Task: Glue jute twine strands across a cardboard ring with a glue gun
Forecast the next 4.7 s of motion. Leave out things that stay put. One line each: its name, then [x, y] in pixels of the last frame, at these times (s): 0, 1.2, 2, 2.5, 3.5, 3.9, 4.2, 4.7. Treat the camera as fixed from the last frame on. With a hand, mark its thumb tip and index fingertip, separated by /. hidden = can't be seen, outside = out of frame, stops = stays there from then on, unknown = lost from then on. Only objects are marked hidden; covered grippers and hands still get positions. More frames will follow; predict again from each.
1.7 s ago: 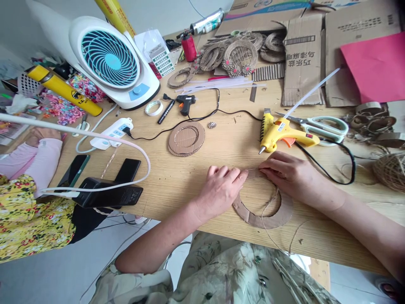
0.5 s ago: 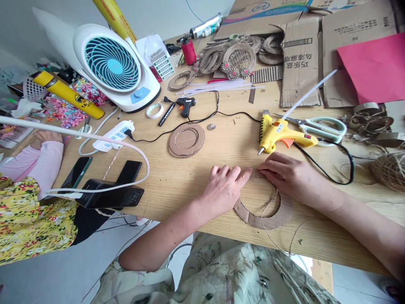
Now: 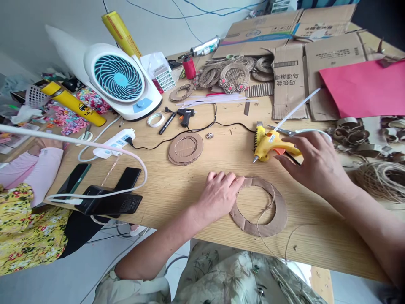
yellow hot glue gun: [273, 144] [270, 142] [287, 150] [289, 154] [284, 149] [294, 148] [293, 148] [284, 150]
long translucent glue stick: [297, 108] [392, 43] outside outside [399, 156] outside outside [397, 163]
left hand: [233, 189]/[243, 179] [261, 154]/[260, 141] [274, 158]/[272, 148] [276, 162]/[276, 150] [266, 150]/[275, 139] [284, 152]/[287, 144] [282, 150]/[286, 144] [288, 155]/[280, 143]
right hand: [276, 160]/[278, 144] [287, 152]/[290, 130] outside/[390, 134] outside/[382, 132] [286, 166]/[285, 160] [288, 164]/[290, 163] [288, 163]/[299, 171] [286, 169]/[283, 158]

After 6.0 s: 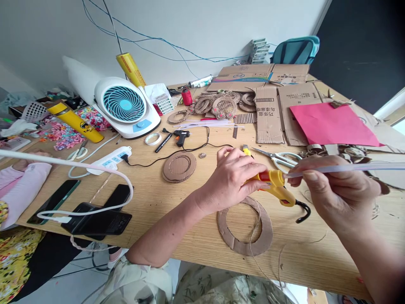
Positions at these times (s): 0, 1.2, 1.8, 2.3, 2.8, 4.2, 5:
yellow hot glue gun: [271, 182] [270, 180] [266, 173] [265, 177] [293, 162] [263, 187] [251, 190]
long translucent glue stick: [342, 168] [345, 169] [345, 157] [339, 169] [338, 145] [297, 165] [288, 172]
large cardboard ring: [245, 225] [245, 225] [245, 225] [245, 225] [245, 225] [236, 221] [236, 224]
jute twine strand: [251, 248] [251, 248] [251, 248] [251, 248] [251, 248] [241, 243] [240, 245]
left hand: [272, 186]/[265, 174] [272, 184]/[266, 172] [267, 176]/[264, 160] [269, 180]/[264, 159] [247, 196]/[251, 191] [229, 206]/[228, 203] [233, 209]/[224, 195]
right hand: [299, 177]/[294, 180] [298, 174]/[292, 175] [265, 196]/[267, 184] [273, 191]/[271, 203] [304, 168]/[289, 175] [272, 191]/[275, 208] [259, 198]/[261, 209]

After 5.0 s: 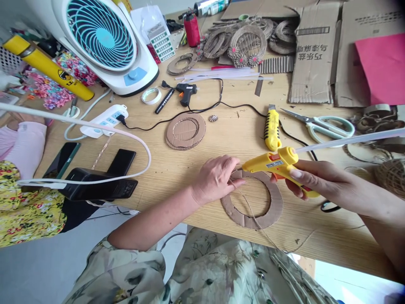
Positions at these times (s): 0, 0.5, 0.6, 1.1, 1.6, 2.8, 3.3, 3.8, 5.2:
long translucent glue stick: [350, 141] [342, 144] [343, 144] [342, 145] [342, 146] [346, 150] [344, 152] [345, 153] [348, 153]
right hand: [290, 174]/[285, 185] [289, 176]/[290, 191] [290, 176]/[292, 190] [292, 176]/[285, 184] [292, 177]/[284, 183] [296, 179]/[300, 189] [293, 179]/[298, 189] [292, 180]/[298, 188] [297, 180]/[306, 188]

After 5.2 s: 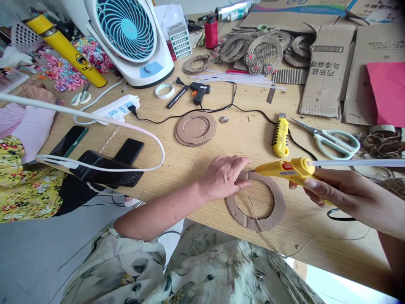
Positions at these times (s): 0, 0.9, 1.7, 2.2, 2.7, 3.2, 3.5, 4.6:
yellow hot glue gun: [292, 171] [289, 171] [290, 170] [308, 159] [303, 151] [299, 144] stops
long translucent glue stick: [359, 163] [359, 164] [359, 163] [373, 140] stops
jute twine strand: [258, 221] [258, 221] [258, 221] [257, 221] [266, 219] stops
left hand: [250, 184]/[249, 164] [249, 184]/[249, 164] [250, 184]/[248, 164] [249, 184]/[249, 163] [250, 184]/[241, 171] [248, 180]/[239, 176] [248, 181]/[242, 172] [246, 180]/[247, 170]
right hand: [304, 185]/[311, 195] [303, 184]/[306, 193] [304, 184]/[308, 194] [324, 171]/[305, 178] unknown

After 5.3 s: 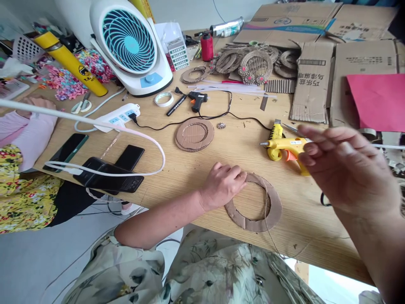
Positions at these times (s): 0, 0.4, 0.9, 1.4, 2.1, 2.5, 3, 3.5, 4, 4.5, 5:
large cardboard ring: [252, 203] [252, 201] [256, 202] [256, 200] [256, 200] [256, 200] [251, 201] [259, 200] [262, 196] [260, 200] [259, 201]
jute twine strand: [266, 220] [265, 221] [269, 220] [275, 218] [272, 217] [273, 218] [268, 218] [278, 218] [278, 216] [275, 220] [274, 222]
left hand: [245, 182]/[245, 175] [246, 182]/[244, 174] [264, 180]/[270, 163] [267, 155]/[267, 167] [266, 176]/[261, 185] [258, 157]/[250, 171] [247, 173]/[241, 168] [260, 178]/[254, 172] [261, 167]/[254, 184] [262, 168]/[255, 185] [265, 167]/[256, 186]

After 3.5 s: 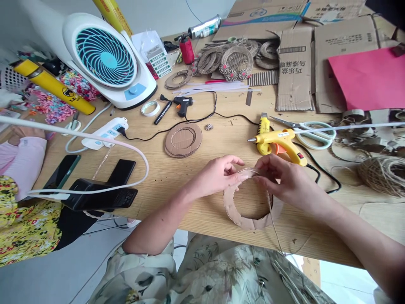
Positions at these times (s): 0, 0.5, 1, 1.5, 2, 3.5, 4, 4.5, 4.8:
large cardboard ring: [253, 198] [255, 194] [254, 198] [254, 200] [236, 169] [245, 188] stops
jute twine strand: [272, 215] [272, 214] [269, 218] [268, 221] [246, 202] [270, 193] [266, 180] [239, 198] [240, 194]
left hand: [249, 176]/[244, 171] [248, 166]/[245, 183] [250, 167]/[246, 185] [252, 165]/[248, 185] [222, 138]/[219, 151] [234, 156]/[237, 161] [233, 151]/[232, 160] [235, 154]/[231, 162] [231, 160]/[233, 162]
right hand: [255, 179]/[257, 173] [255, 177]/[259, 169] [253, 179]/[256, 171] [253, 180]/[256, 172] [259, 189]/[240, 179] unknown

